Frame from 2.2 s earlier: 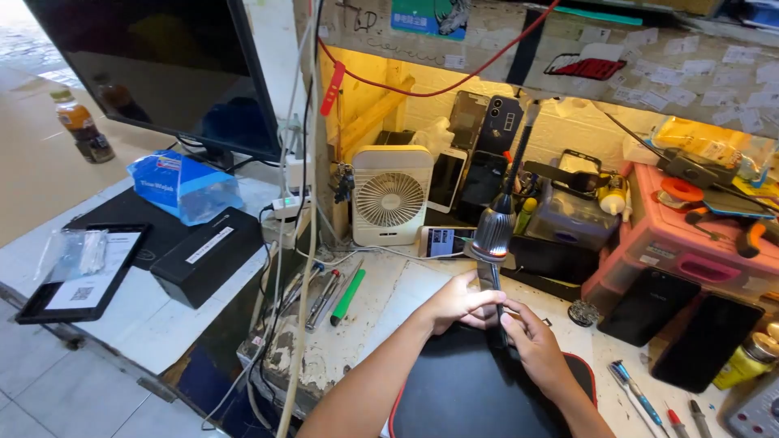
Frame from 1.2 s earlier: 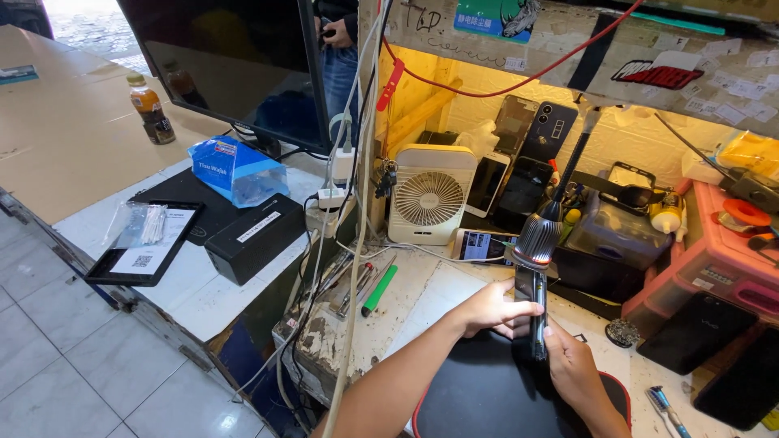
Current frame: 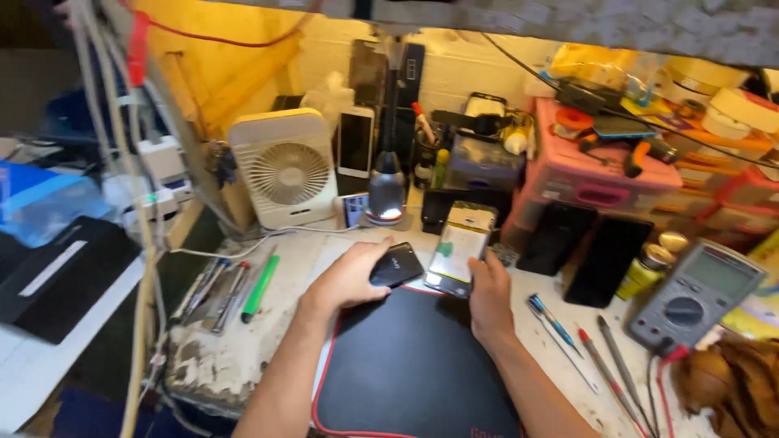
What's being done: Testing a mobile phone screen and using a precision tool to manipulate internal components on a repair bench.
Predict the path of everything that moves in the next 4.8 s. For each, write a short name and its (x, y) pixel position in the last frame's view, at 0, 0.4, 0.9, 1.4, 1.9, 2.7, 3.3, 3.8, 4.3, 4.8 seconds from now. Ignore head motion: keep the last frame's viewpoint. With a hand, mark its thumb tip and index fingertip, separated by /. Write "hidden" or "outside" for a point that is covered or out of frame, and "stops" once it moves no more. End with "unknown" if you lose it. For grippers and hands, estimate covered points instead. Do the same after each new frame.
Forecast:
opened smartphone with exposed battery: (460, 249) (420, 258) (418, 261) (424, 279) (428, 278) (428, 262) (445, 251) (428, 265) (432, 268) (433, 279)
black phone back cover: (392, 266) (379, 291) (337, 281) stops
left hand: (391, 290)/(393, 239) (413, 254)/(417, 250) (406, 257)/(409, 254) (415, 264)/(411, 275) (422, 269)/(430, 271) (418, 268)/(427, 267) (422, 266)/(421, 274) (416, 247)/(424, 262) (418, 250)/(422, 273) (426, 256)/(426, 287)
right hand: (467, 257)/(463, 240) (435, 271)/(429, 252) (428, 273)/(419, 258) (441, 269)/(429, 271) (446, 269)/(431, 261) (446, 279)/(437, 296) (459, 270)/(456, 297) (439, 281)/(447, 313) (433, 285)/(442, 323) (442, 278)/(427, 290)

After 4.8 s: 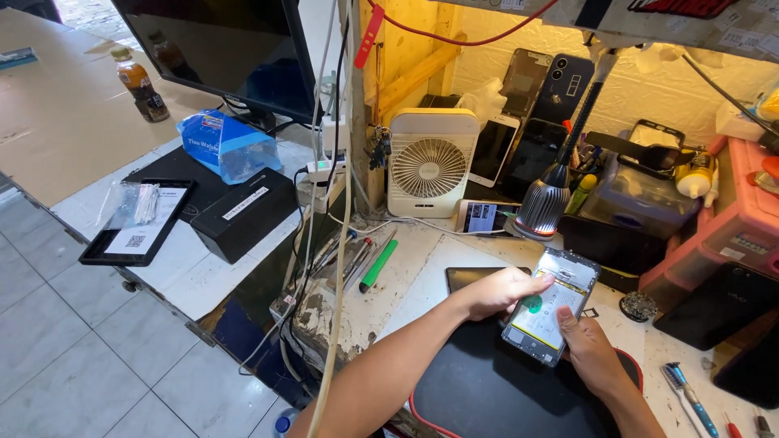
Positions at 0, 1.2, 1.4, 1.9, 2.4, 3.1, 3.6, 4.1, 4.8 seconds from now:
opened smartphone with exposed battery: (550, 307) (610, 278) (600, 276) (590, 278) (562, 288) (570, 289) (573, 287) (567, 291) (564, 292)
black phone back cover: (475, 280) (517, 283) (513, 275) (513, 274) (481, 263) stops
left hand: (553, 280)/(543, 312) (503, 305)/(509, 274) (497, 289)/(510, 259) (489, 279)/(514, 256) (547, 282)/(547, 282) (551, 292)/(535, 265) (543, 276)/(543, 278) (560, 294)/(539, 294) (548, 287)/(543, 295)
right hand: (560, 309)/(535, 315) (631, 283)/(619, 273) (622, 284)/(613, 271) (605, 288)/(604, 273) (566, 295)/(572, 281) (564, 300)/(578, 308) (567, 299)/(581, 308) (576, 297)/(587, 298) (575, 297)/(585, 295)

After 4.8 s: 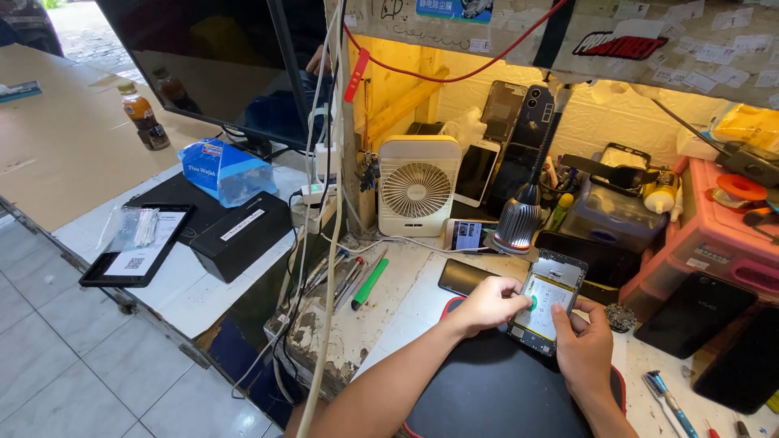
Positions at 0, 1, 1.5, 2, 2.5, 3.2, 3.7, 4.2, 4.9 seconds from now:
opened smartphone with exposed battery: (545, 303) (539, 297) (505, 282) (518, 287) (523, 289) (552, 303) (552, 308) (552, 311) (553, 315)
left hand: (530, 299)/(526, 307) (533, 291)/(538, 285) (505, 275)/(511, 259) (523, 286)/(526, 261) (524, 289)/(529, 268) (549, 309)/(558, 295) (551, 312)/(559, 308) (548, 318)/(555, 316) (551, 324)/(559, 313)
right hand: (555, 308)/(565, 306) (554, 309)/(561, 294) (586, 340)/(571, 320) (569, 330)/(564, 329) (570, 334)/(564, 330) (597, 295)/(583, 282) (589, 300)/(578, 289) (584, 303)/(575, 294) (587, 303)/(570, 295)

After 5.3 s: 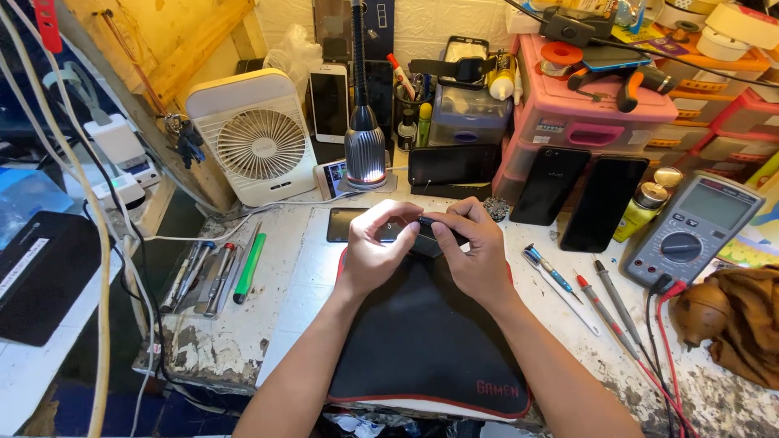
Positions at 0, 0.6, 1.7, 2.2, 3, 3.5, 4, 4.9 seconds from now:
opened smartphone with exposed battery: (426, 236) (427, 238) (439, 234) (424, 284) (435, 292) (435, 292) (429, 285) (441, 279)
silver precision screwdriver: hidden hidden hidden hidden hidden hidden (367, 264) (415, 246)
left hand: (418, 222)/(422, 209) (413, 227)/(417, 217) (404, 231)/(402, 231) (353, 209)/(353, 209) (216, 281)/(215, 281) (200, 280)/(191, 280) (365, 264)/(358, 258) (418, 243)/(418, 238)
right hand: (439, 220)/(425, 214) (430, 226)/(423, 215) (426, 266)/(442, 206) (418, 312)/(412, 260) (459, 259)/(463, 263) (459, 260)/(464, 263) (431, 313)/(426, 262) (416, 259)/(422, 206)

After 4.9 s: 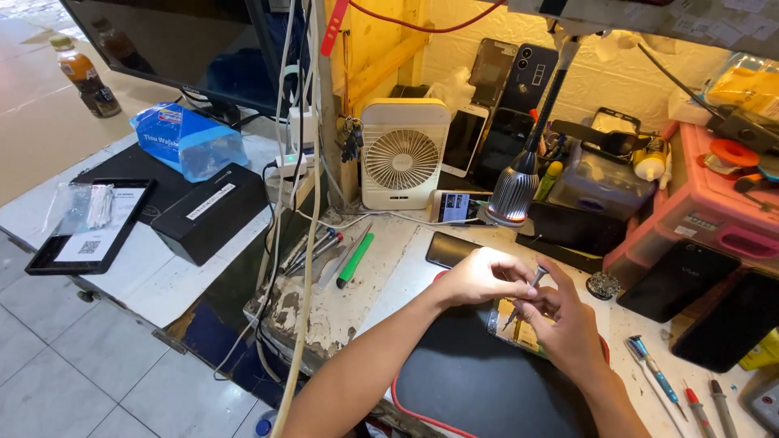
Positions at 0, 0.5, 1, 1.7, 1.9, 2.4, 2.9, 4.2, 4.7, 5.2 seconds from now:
silver precision screwdriver: (525, 296) (560, 288) (567, 289) (579, 293) (578, 293) (577, 293) (579, 297) (571, 292) (572, 299) (564, 301)
left hand: (533, 294)/(532, 289) (525, 291)/(531, 300) (530, 294)/(530, 293) (529, 291)/(530, 290) (529, 290)/(529, 290) (529, 290)/(529, 292) (533, 296)/(533, 296) (528, 288)/(533, 287) (482, 260)/(493, 263) (485, 262)/(494, 264)
right hand: (518, 309)/(540, 260) (548, 298)/(588, 268) (550, 296)/(589, 267) (563, 295)/(608, 280) (561, 296)/(607, 281) (561, 296)/(605, 280) (560, 294)/(607, 284) (554, 291)/(597, 280) (557, 295)/(598, 290) (548, 298)/(587, 289)

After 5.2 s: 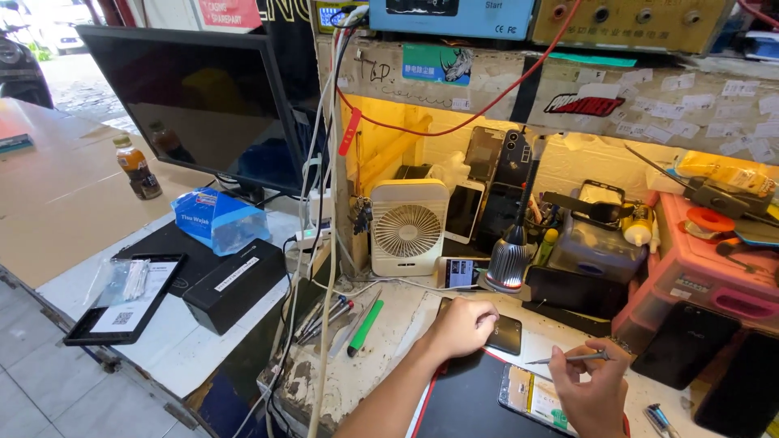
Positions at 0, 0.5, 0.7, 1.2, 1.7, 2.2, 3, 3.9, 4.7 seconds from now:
silver precision screwdriver: (568, 358) (567, 358) (566, 359) (567, 358) (566, 359) (537, 363) (528, 363) (509, 353) (505, 350)
right hand: (553, 355)/(589, 345) (552, 355)/(587, 345) (550, 354)/(585, 345) (552, 358)/(585, 345) (551, 360)/(581, 345) (522, 356)/(550, 350) (516, 362)/(534, 342) (500, 359)/(500, 331) (504, 361)/(499, 333)

